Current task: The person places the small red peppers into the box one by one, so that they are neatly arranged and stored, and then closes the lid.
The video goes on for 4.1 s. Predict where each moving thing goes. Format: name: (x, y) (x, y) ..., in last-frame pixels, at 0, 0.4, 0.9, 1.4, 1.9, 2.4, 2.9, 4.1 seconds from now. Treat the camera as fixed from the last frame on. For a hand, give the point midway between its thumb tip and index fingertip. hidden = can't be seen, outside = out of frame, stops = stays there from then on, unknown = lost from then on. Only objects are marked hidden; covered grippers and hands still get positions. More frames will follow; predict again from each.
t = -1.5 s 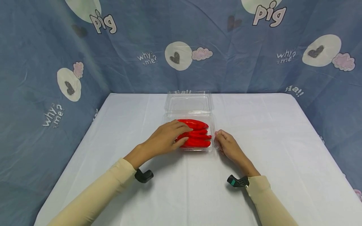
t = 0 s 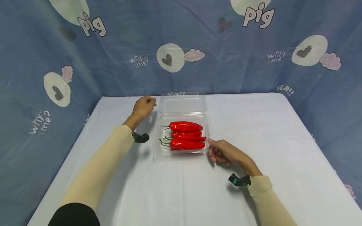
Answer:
clear plastic box's hinged lid: (182, 104) (182, 104) (182, 104) (183, 104) (182, 101) (182, 96) (181, 94) (181, 98)
left hand: (150, 100) (152, 103) (155, 104) (156, 106) (155, 103) (154, 101) (152, 101) (150, 108)

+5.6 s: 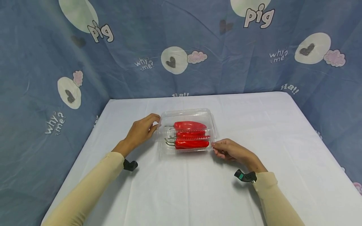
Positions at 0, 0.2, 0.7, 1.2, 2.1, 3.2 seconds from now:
clear plastic box's hinged lid: (187, 123) (187, 126) (186, 131) stops
left hand: (155, 124) (155, 125) (154, 125) (148, 123) (153, 149) (155, 152)

